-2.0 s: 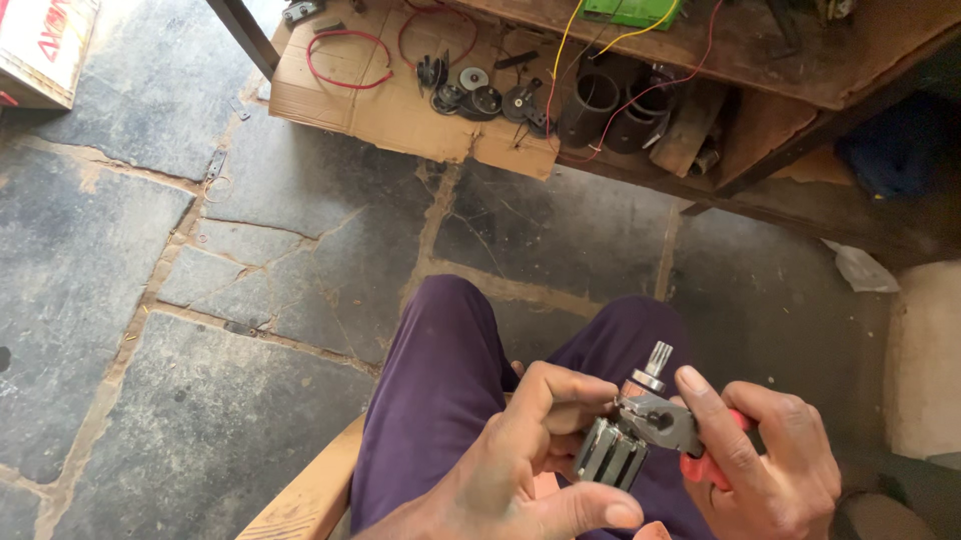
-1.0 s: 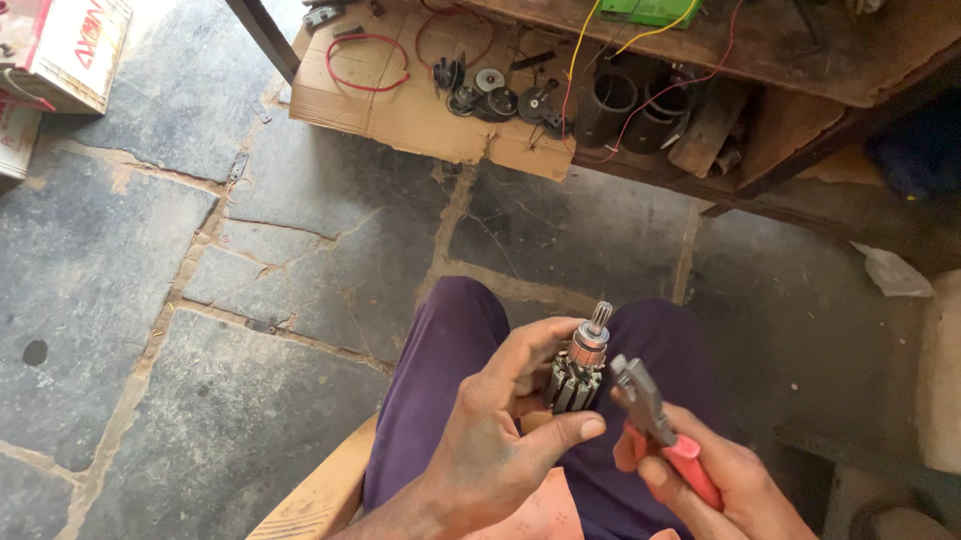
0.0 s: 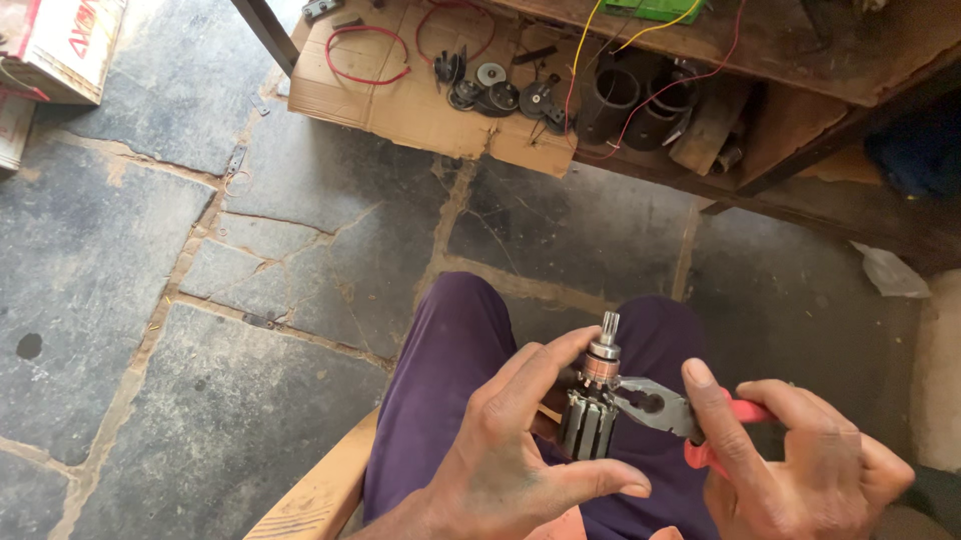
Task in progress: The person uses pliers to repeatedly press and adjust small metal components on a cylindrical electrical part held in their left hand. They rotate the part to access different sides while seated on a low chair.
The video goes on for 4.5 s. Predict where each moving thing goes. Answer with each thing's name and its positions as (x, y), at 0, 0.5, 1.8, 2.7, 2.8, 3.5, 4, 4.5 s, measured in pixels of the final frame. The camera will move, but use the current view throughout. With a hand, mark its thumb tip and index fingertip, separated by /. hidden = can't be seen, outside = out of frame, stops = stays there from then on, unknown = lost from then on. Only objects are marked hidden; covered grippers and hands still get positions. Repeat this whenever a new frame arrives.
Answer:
motor armature with copper commutator: (593, 402) (571, 408) (587, 390) (546, 402) (541, 404) (530, 417) (529, 404) (529, 408)
red-handled pliers: (697, 420) (669, 438) (671, 438) (706, 391) (700, 391) (690, 394) (680, 392) (678, 395)
left hand: (639, 493)/(591, 330) (625, 465)/(585, 355) (563, 406)/(584, 351) (532, 350)/(599, 379) (521, 346)/(598, 382) (512, 346)/(600, 367) (516, 338)/(578, 373) (513, 342)/(574, 378)
right hand: (713, 428)/(699, 373) (670, 441)/(656, 375) (687, 446)/(662, 391) (674, 407)/(684, 355) (675, 412)/(685, 360) (667, 417)/(675, 369) (659, 420)/(665, 372) (656, 421)/(668, 373)

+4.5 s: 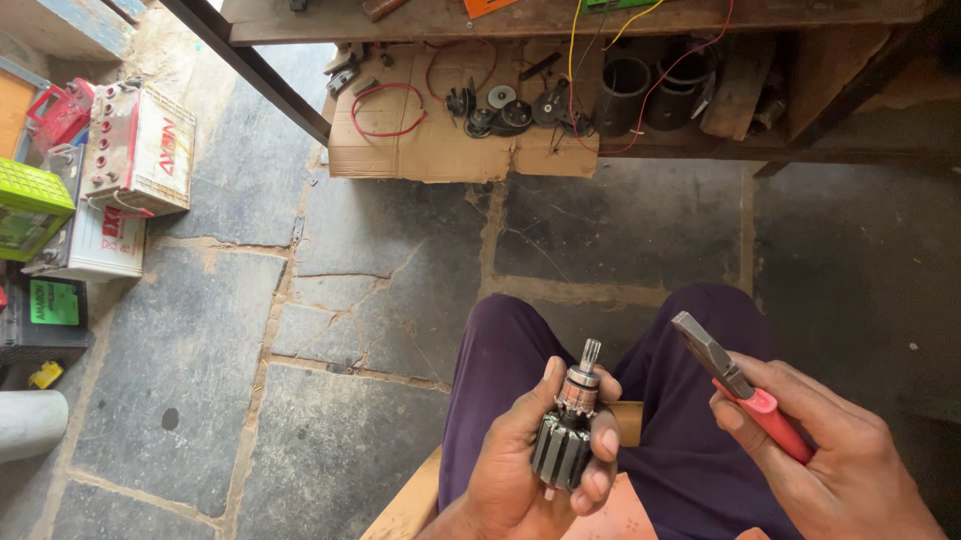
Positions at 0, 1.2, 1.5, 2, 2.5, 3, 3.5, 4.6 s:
red-handled pliers: (742, 390) (668, 478) (689, 467) (707, 440) (674, 460) (659, 471) (636, 469) (693, 441)
left hand: (544, 362)/(608, 390) (537, 357)/(599, 379) (536, 363)/(596, 377) (540, 366)/(588, 361) (553, 376)/(597, 367) (551, 391)/(590, 377) (528, 379)/(582, 377) (535, 360)/(594, 373)
right hand: (721, 422)/(727, 367) (692, 501)/(661, 421) (713, 491)/(686, 406) (694, 487)/(661, 413) (663, 483)/(647, 409) (646, 481)/(628, 432) (647, 468)/(626, 426) (681, 450)/(671, 384)

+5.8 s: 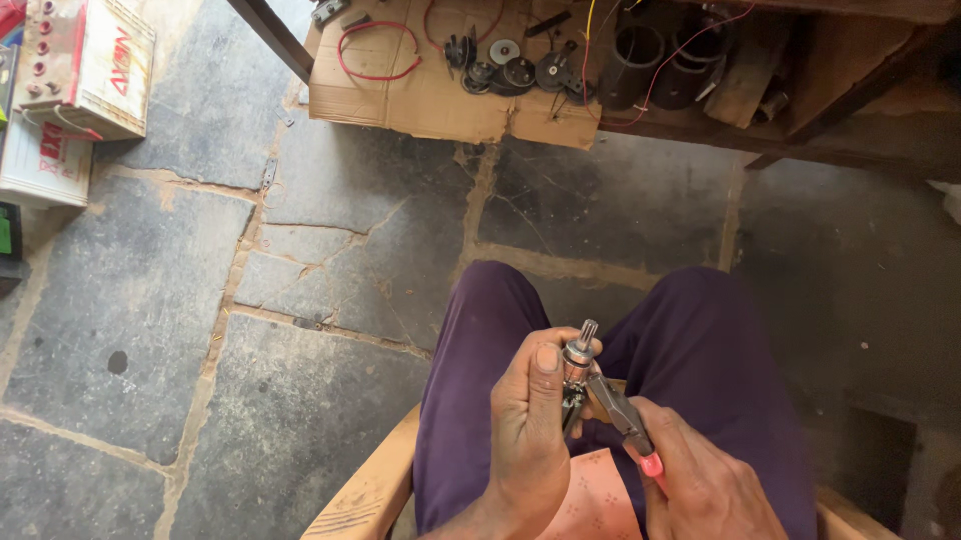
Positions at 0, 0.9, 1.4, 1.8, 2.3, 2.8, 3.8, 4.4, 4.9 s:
motor armature with copper commutator: (574, 384) (556, 376) (570, 385) (564, 384) (572, 387) (600, 362) (544, 372) (543, 387) (547, 384)
red-handled pliers: (635, 436) (670, 390) (685, 403) (655, 428) (652, 436) (664, 440) (689, 427) (683, 426) (706, 409)
left hand: (544, 349)/(592, 352) (530, 331)/(577, 335) (546, 323)/(601, 347) (535, 317)/(597, 340) (554, 332)/(607, 346) (588, 351)/(612, 352) (516, 310)/(577, 336) (522, 310)/(603, 354) (519, 316)/(568, 360)
right hand: (641, 440)/(629, 397) (643, 409)/(643, 367) (658, 426)/(663, 371) (639, 451)/(636, 394) (639, 456)/(629, 407) (646, 461)/(644, 398) (705, 448)/(637, 450) (676, 464)/(638, 437) (670, 416)/(683, 356)

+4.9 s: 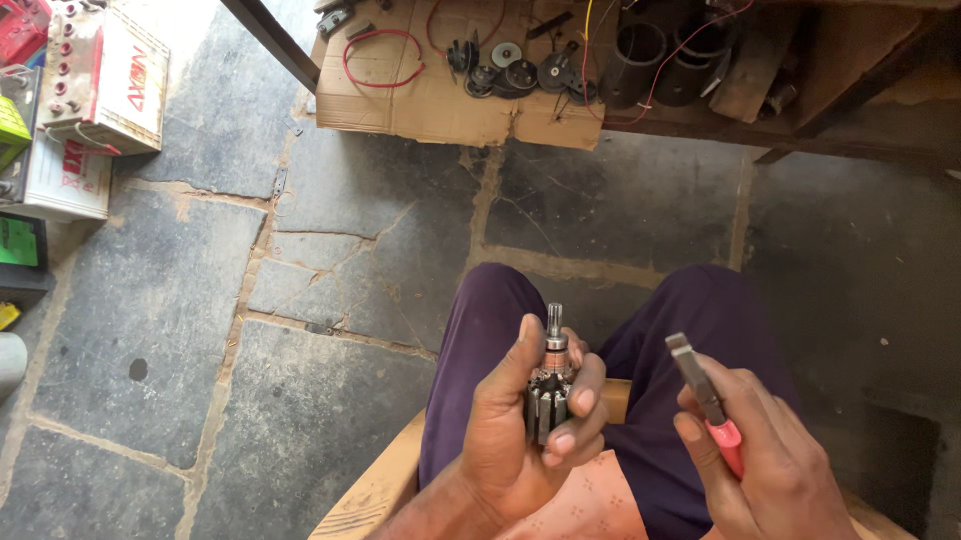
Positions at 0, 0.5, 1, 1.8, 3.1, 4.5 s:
motor armature with copper commutator: (550, 386) (563, 394) (593, 417) (592, 382) (595, 362) (563, 386)
red-handled pliers: (713, 411) (702, 414) (668, 420) (678, 426) (651, 453) (734, 386)
left hand: (521, 317)/(570, 362) (533, 316)/(600, 365) (567, 332)/(608, 390) (579, 341)/(602, 346) (583, 354)/(606, 362) (543, 320)/(589, 350)
right hand: (676, 418)/(690, 356) (682, 423)/(694, 344) (693, 417)/(660, 369) (663, 450)/(653, 370) (640, 469)/(638, 409) (709, 411)/(703, 359)

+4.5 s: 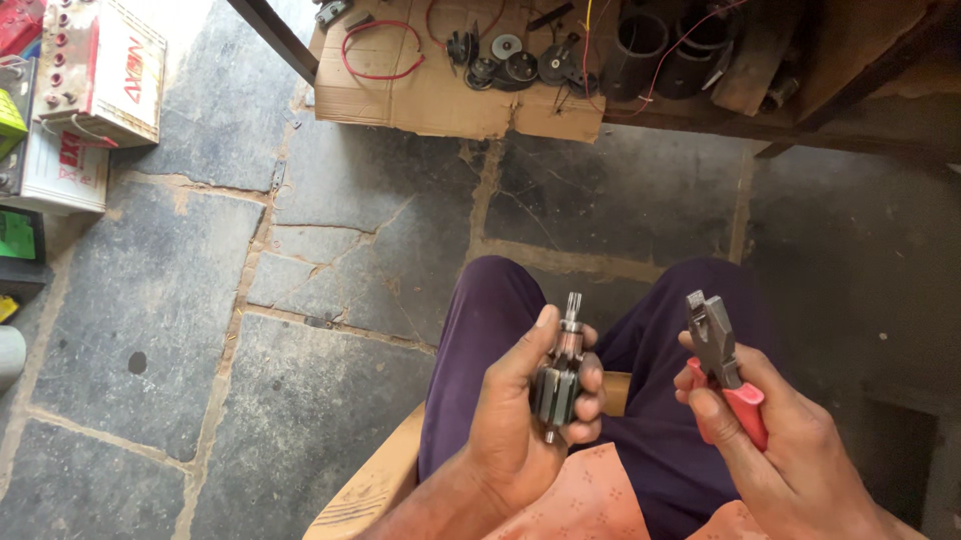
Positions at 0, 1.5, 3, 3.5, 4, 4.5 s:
motor armature with copper commutator: (560, 376) (588, 368) (571, 369) (579, 380) stops
red-handled pliers: (727, 376) (680, 415) (707, 423) (653, 383) (708, 426) (688, 401)
left hand: (541, 312)/(586, 341) (610, 344)/(619, 361) (557, 319)/(589, 353) (575, 325)/(600, 368) (572, 325)/(610, 363) (572, 325)/(602, 361)
right hand: (703, 401)/(696, 350) (711, 424)/(675, 364) (719, 437)/(717, 410) (694, 435)/(680, 402) (712, 434)/(705, 416) (725, 433)/(707, 414)

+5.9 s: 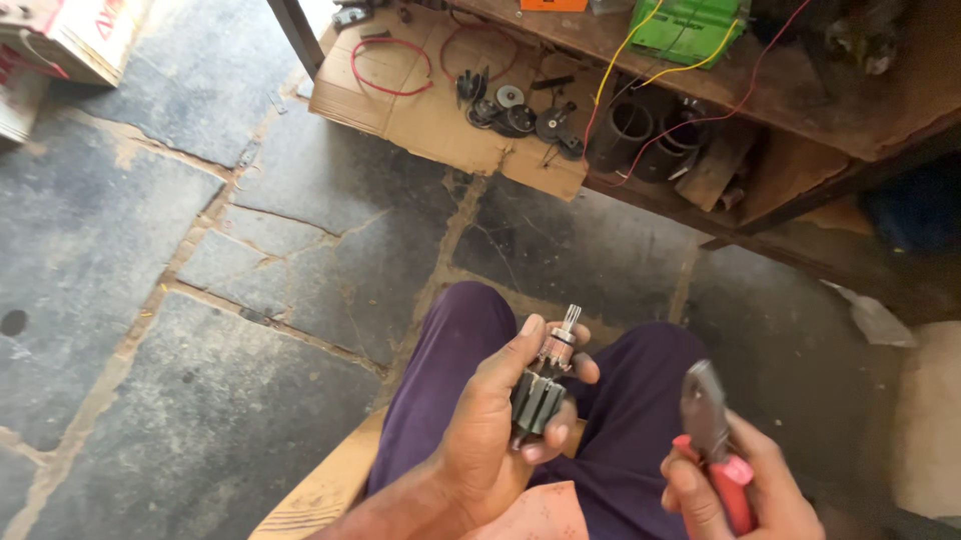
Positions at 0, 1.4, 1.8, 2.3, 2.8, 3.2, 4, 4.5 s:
motor armature with copper commutator: (545, 382) (584, 410) (570, 416) (564, 405) (589, 380) (599, 378) (601, 387) (590, 381)
red-handled pliers: (715, 447) (667, 482) (656, 449) (756, 475) (651, 454) (648, 457) (653, 469) (627, 457)
left hand: (526, 323)/(576, 341) (577, 356)/(594, 389) (570, 355)/(584, 398) (560, 350)/(583, 378) (583, 374)/(601, 343) (591, 383)/(613, 350) (599, 398)/(622, 367) (594, 390)/(598, 362)
right hand: (698, 445)/(686, 433) (680, 482)/(669, 463) (676, 483)/(670, 462) (721, 473)/(767, 408) (629, 475)/(638, 414) (633, 476)/(638, 406) (644, 481)/(644, 406) (638, 470)/(639, 409)

